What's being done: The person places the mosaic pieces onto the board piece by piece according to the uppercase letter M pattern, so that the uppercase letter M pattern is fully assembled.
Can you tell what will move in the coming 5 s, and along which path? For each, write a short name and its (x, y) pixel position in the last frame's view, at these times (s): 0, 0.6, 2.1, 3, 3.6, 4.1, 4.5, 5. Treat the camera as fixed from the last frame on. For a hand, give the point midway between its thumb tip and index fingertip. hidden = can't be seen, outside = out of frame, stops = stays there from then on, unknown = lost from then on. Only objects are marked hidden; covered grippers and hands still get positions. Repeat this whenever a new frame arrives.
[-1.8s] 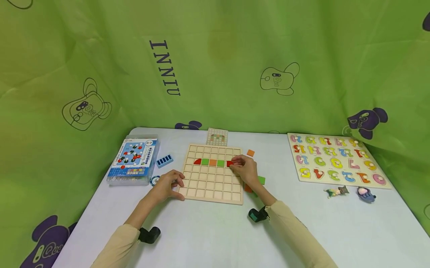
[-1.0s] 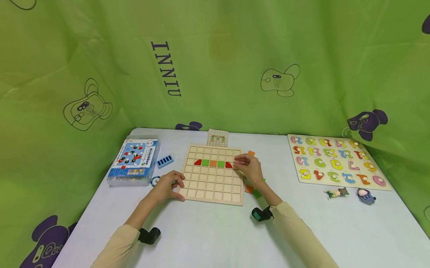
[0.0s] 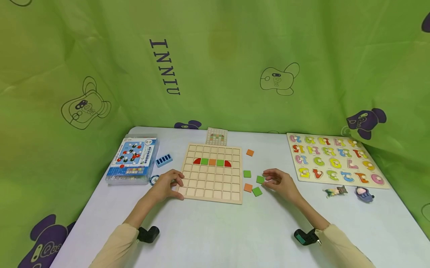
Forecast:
green square tile: (260, 179) (261, 179) (243, 172) (214, 169) (199, 167) (197, 168) stops
right hand: (264, 179) (265, 180) (247, 172) (216, 169) (200, 168) (198, 168) (199, 167) (235, 155)

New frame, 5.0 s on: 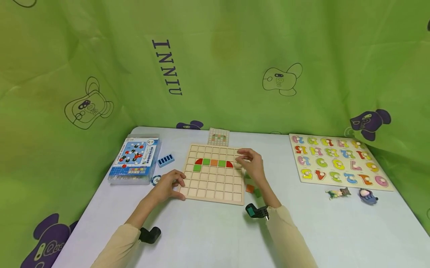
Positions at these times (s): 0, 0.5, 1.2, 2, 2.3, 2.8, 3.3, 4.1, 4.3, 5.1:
orange square tile: (252, 153) (252, 154) (251, 153) (253, 158) (247, 162) (234, 169) (219, 173) (201, 176) (199, 176) (196, 176)
right hand: (237, 155) (257, 155) (256, 154) (257, 159) (251, 163) (237, 170) (222, 174) (203, 176) (200, 176) (208, 175)

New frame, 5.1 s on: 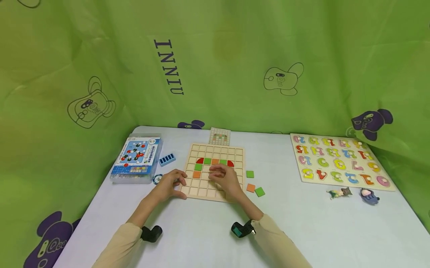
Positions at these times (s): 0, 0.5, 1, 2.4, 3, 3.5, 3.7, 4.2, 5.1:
green square tile: (260, 192) (260, 192) (260, 192) (260, 182) (252, 176) (240, 173) (234, 171) (221, 170) (214, 169)
right hand: (209, 174) (253, 182) (264, 193) (264, 183) (257, 177) (243, 173) (237, 172) (222, 170) (218, 168)

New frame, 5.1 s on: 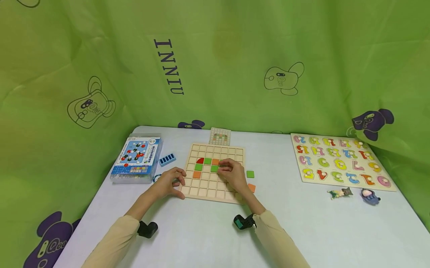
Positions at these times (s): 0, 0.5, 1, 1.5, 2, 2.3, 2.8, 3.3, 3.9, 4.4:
green square tile: (251, 174) (251, 174) (251, 174) (251, 174) (250, 173) (251, 173) (250, 171) (242, 169) (233, 170) (231, 170)
right hand: (218, 168) (234, 168) (256, 173) (255, 175) (254, 174) (256, 174) (254, 172) (246, 170) (236, 170) (234, 170)

